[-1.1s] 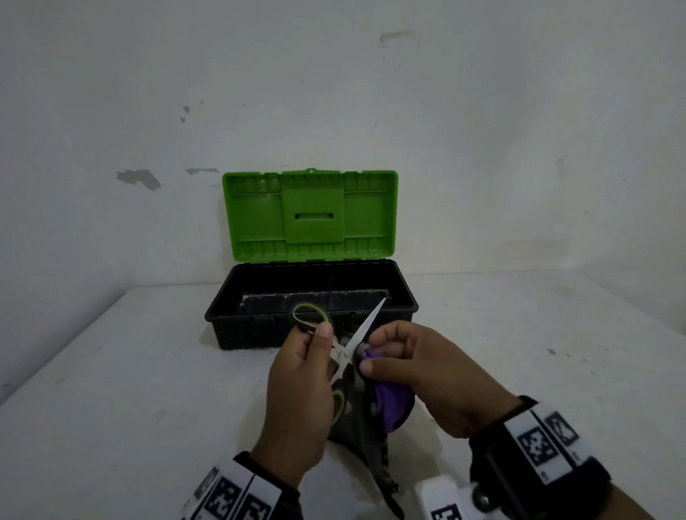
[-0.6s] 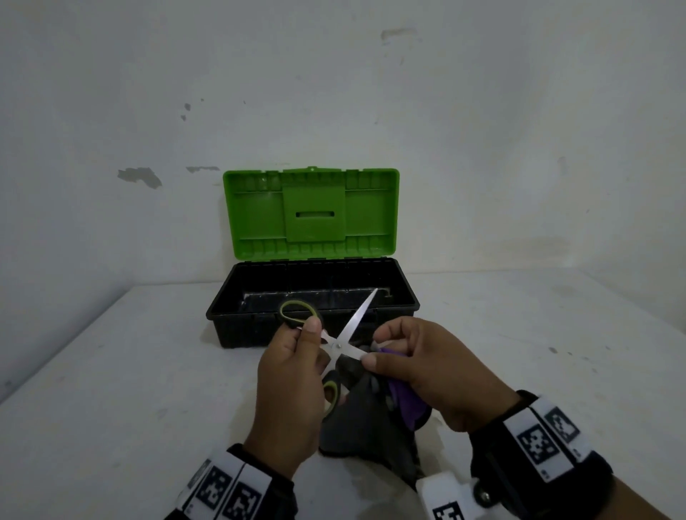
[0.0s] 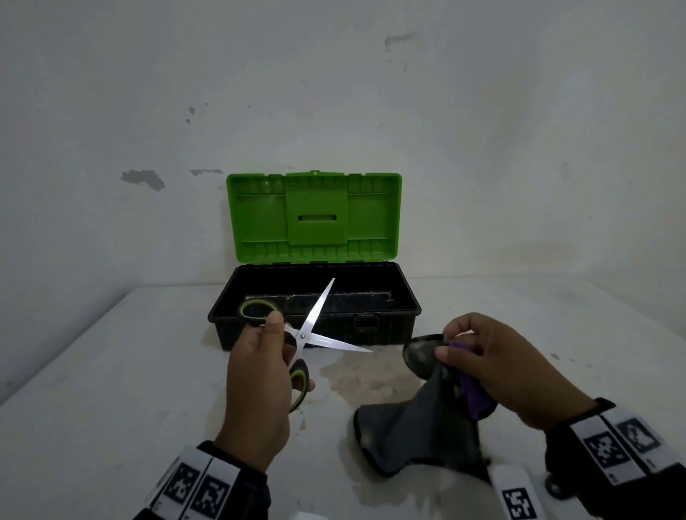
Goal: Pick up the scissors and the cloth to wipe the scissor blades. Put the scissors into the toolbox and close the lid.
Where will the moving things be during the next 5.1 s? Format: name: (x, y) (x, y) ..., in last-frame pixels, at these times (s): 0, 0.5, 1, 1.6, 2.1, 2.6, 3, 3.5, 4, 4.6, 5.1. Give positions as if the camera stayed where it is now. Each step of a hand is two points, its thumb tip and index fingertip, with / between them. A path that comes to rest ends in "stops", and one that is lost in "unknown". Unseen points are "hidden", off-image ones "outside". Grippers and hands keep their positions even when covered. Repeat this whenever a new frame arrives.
scissors with green and black handles: (302, 337) (325, 332) (349, 314) (352, 319) (357, 329) (389, 264) (367, 295) (366, 309) (370, 307) (370, 307) hidden
grey and purple cloth: (434, 413) (460, 409) (464, 387) stops
green toolbox lid: (315, 218) (315, 218) (315, 218) (315, 218) (315, 218) (315, 218) (315, 218) (315, 218) (315, 218) (317, 217) (315, 258)
left hand: (274, 310)/(291, 336) (282, 308)/(312, 321) (309, 305)/(333, 312) (341, 359)/(345, 363) (345, 361)/(353, 362) (269, 299)/(230, 283) (281, 312)/(235, 290) (280, 311)/(238, 292) (258, 227)/(219, 239) (239, 171)/(246, 192) (227, 258)/(219, 276)
right hand: (436, 352)/(445, 342) (447, 358)/(449, 346) (363, 348)/(352, 373) (366, 354)/(369, 369) (354, 367)/(356, 375) (397, 275)/(400, 284) (374, 299)/(382, 306) (374, 306)/(381, 305) (398, 197)/(406, 222) (404, 173)/(393, 206) (401, 263)/(401, 269)

